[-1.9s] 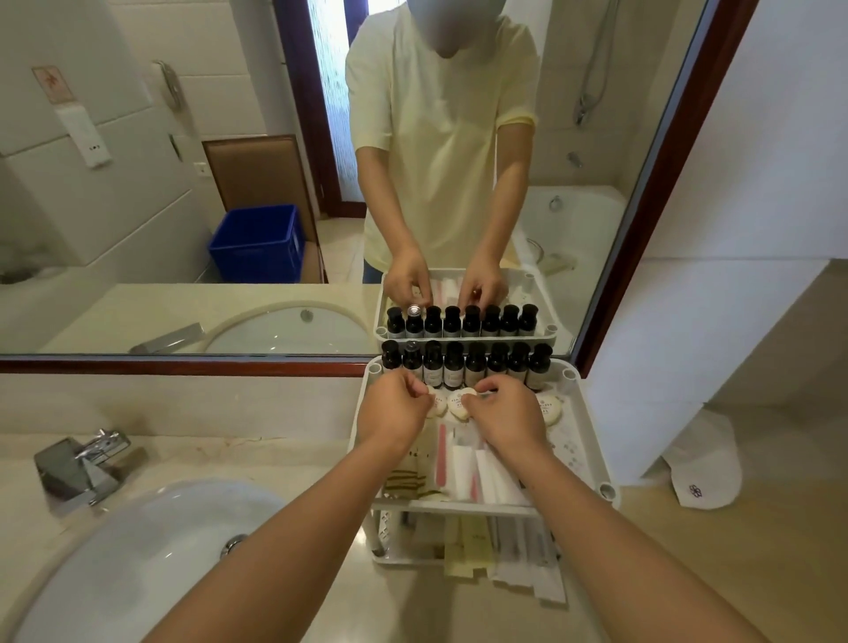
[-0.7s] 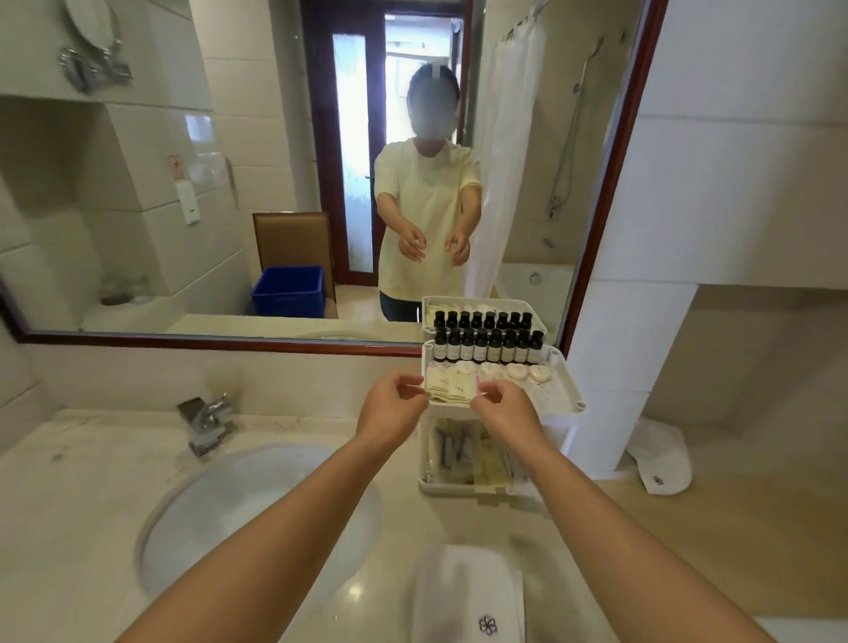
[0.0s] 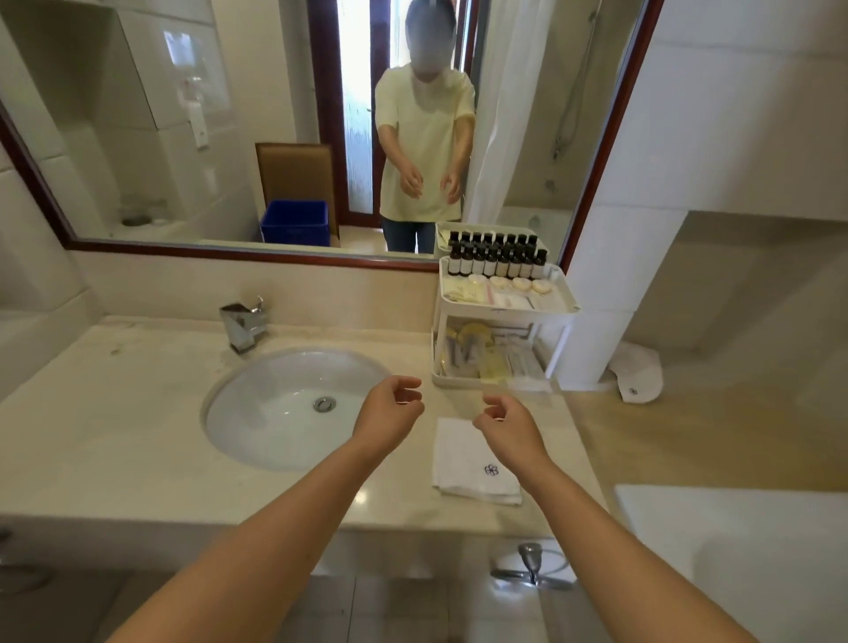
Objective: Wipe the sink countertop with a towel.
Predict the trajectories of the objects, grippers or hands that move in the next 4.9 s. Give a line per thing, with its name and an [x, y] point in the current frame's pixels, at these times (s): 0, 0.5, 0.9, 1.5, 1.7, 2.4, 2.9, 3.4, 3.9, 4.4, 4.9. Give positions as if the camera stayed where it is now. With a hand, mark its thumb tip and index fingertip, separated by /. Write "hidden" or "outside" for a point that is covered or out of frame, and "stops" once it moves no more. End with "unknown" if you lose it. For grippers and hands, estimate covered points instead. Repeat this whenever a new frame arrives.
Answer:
white folded towel with dark flower logo: [476, 460] [476, 460] [479, 454] [473, 439] [467, 432] [450, 415] [441, 419] [431, 441] [438, 483] [435, 482] [412, 472]
left hand: [418, 402]/[419, 381] [447, 442]/[446, 423] [453, 446]/[453, 425] [452, 435]/[449, 405] [446, 429]/[445, 399] [422, 418]/[429, 387] [407, 415]/[425, 399] [407, 449]/[413, 426] [422, 459]/[425, 449] [426, 474]/[422, 449] [402, 461]/[401, 436]
right hand: [479, 416]/[483, 397] [479, 449]/[487, 425] [465, 464]/[475, 424] [457, 459]/[460, 411] [454, 452]/[455, 402] [442, 423]/[435, 387] [431, 422]/[423, 404] [408, 445]/[412, 433] [448, 473]/[434, 472] [433, 470]/[440, 444] [406, 459]/[417, 433]

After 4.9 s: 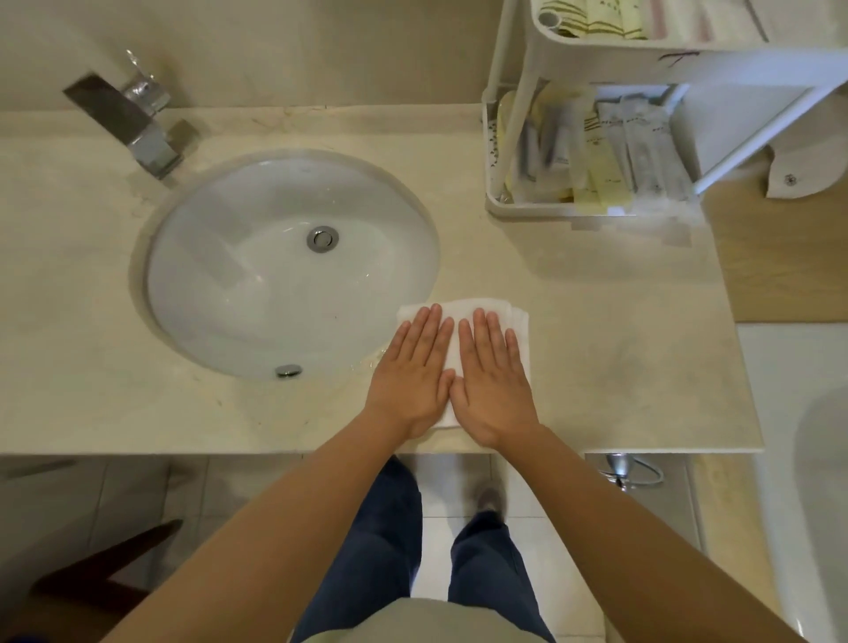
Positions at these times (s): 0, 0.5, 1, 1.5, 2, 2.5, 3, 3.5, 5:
white folded towel with dark flower logo: [461, 363] [411, 394] [320, 422] [283, 425] [278, 434] [203, 430] [139, 404] [121, 394] [112, 376]
left hand: [448, 366]/[442, 320] [399, 407]/[378, 356] [306, 433]/[271, 395] [230, 419]/[203, 390] [215, 417]/[219, 413] [122, 430]/[133, 416] [65, 404]/[75, 385] [59, 403]/[45, 380] [92, 397]/[66, 352]
right hand: [455, 369]/[468, 319] [404, 405]/[402, 350] [310, 436]/[298, 380] [244, 411]/[217, 388] [252, 391]/[255, 387] [167, 393]/[175, 395] [101, 367]/[110, 368] [109, 363]/[94, 351] [116, 378]/[93, 340]

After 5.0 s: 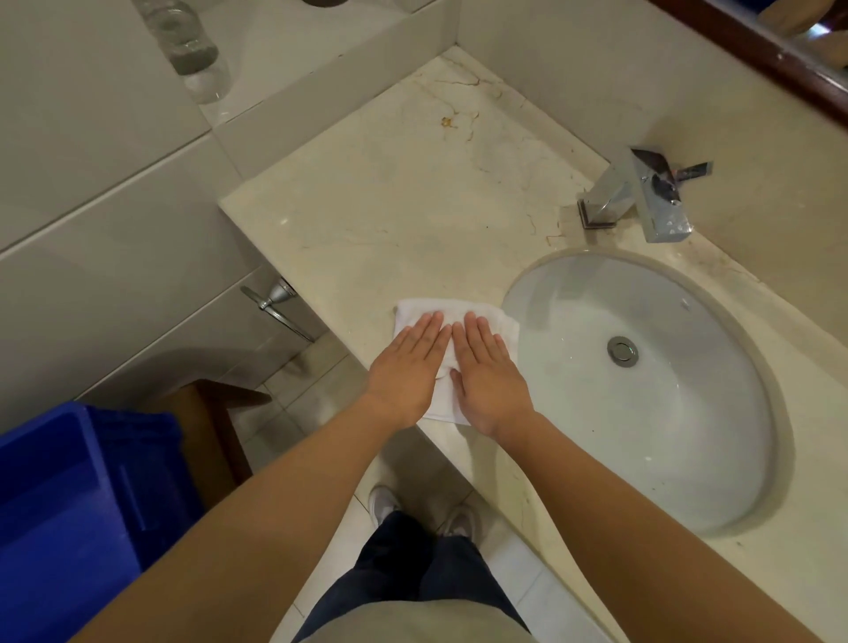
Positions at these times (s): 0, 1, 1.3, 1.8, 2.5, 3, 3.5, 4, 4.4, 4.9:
white folded towel with dark flower logo: [453, 358] [469, 284] [484, 260] [514, 205] [552, 163] [553, 152] [557, 148] [541, 177] [537, 191] [547, 160]
left hand: [429, 361]/[444, 315] [447, 284]/[467, 247] [455, 266]/[479, 233] [492, 198]/[526, 175] [538, 148]/[573, 126] [507, 177]/[552, 143] [518, 156]/[556, 143] [510, 193]/[544, 175] [505, 217]/[532, 198] [511, 170]/[546, 158]
right hand: [454, 362]/[461, 318] [469, 290]/[485, 253] [484, 262]/[502, 228] [514, 209]/[541, 184] [554, 160]/[579, 142] [517, 192]/[565, 143] [551, 178]/[554, 159] [540, 213]/[542, 188] [542, 233]/[537, 204] [553, 195]/[544, 167]

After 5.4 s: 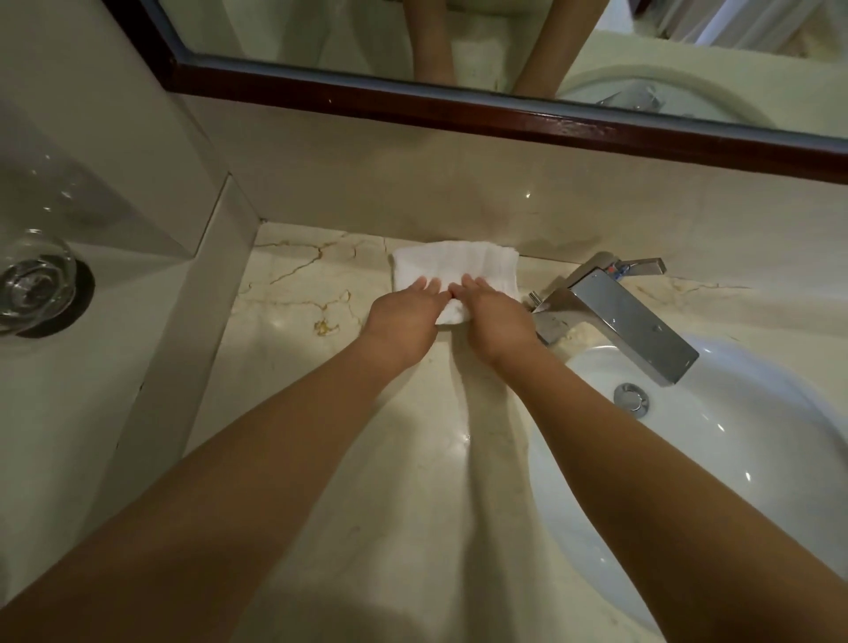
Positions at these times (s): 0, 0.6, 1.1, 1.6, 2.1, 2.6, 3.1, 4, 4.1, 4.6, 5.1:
white folded towel with dark flower logo: [453, 280] [500, 401] [481, 525] [379, 632] [308, 638] [268, 596] [272, 499] [318, 345] [325, 335] [351, 279] [358, 264]
left hand: [422, 311]/[450, 279] [469, 443]/[495, 399] [453, 584]/[474, 521] outside/[375, 627] outside outside/[228, 579] [211, 543]/[242, 469] [291, 362]/[316, 311] [296, 351]/[323, 301] [327, 296]/[348, 243] [332, 279]/[354, 235]
right hand: [482, 310]/[453, 284] [534, 444]/[497, 400] [523, 564]/[472, 521] outside/[371, 637] outside [286, 624]/[231, 593] [287, 520]/[245, 483] [339, 356]/[323, 323] [345, 347]/[331, 315] [368, 291]/[361, 259] [380, 276]/[365, 251]

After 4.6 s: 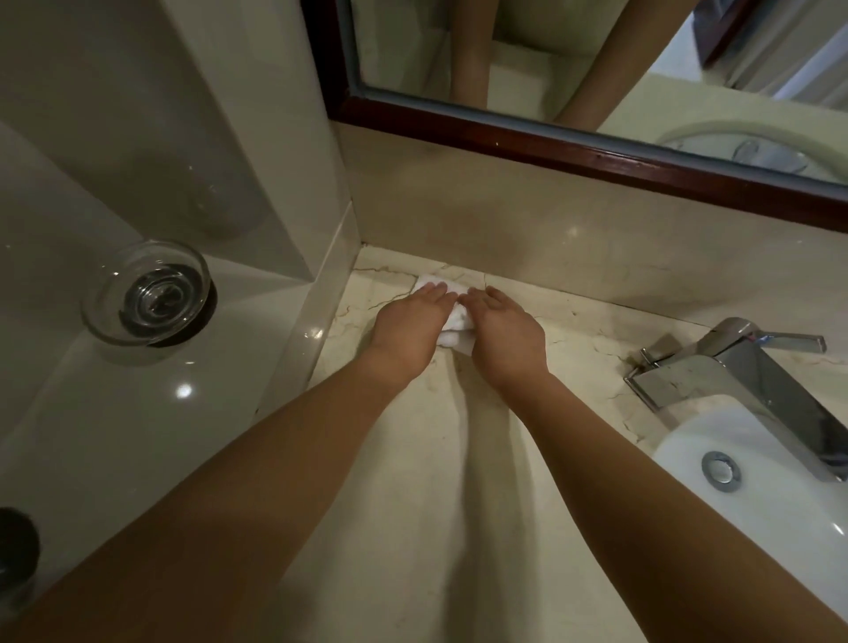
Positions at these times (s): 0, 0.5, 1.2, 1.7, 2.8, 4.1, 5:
white folded towel with dark flower logo: [453, 314] [460, 299] [509, 431] [546, 622] outside [368, 476] [400, 362]
left hand: [427, 329]/[454, 278] [432, 312]/[458, 270] [459, 471]/[496, 413] outside/[526, 596] outside [328, 464]/[351, 399] [373, 399]/[388, 387]
right hand: [470, 329]/[464, 294] [483, 315]/[468, 286] [552, 483]/[509, 436] outside/[546, 616] outside [397, 462]/[374, 449] [437, 399]/[412, 378]

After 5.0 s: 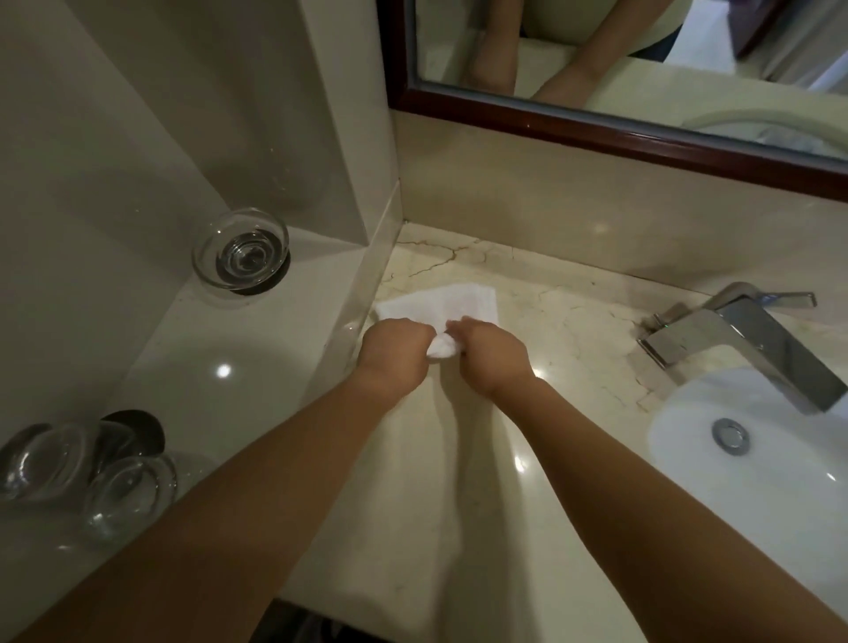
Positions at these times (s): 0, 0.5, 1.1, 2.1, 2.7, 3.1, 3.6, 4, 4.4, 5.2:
white folded towel with dark flower logo: [437, 317] [531, 462] [614, 624] outside outside outside outside outside outside outside
left hand: [414, 347]/[425, 339] [506, 505]/[499, 504] outside outside outside outside outside outside outside outside
right hand: [469, 348]/[447, 332] [568, 504]/[535, 482] [639, 611]/[659, 541] outside outside outside outside outside outside outside

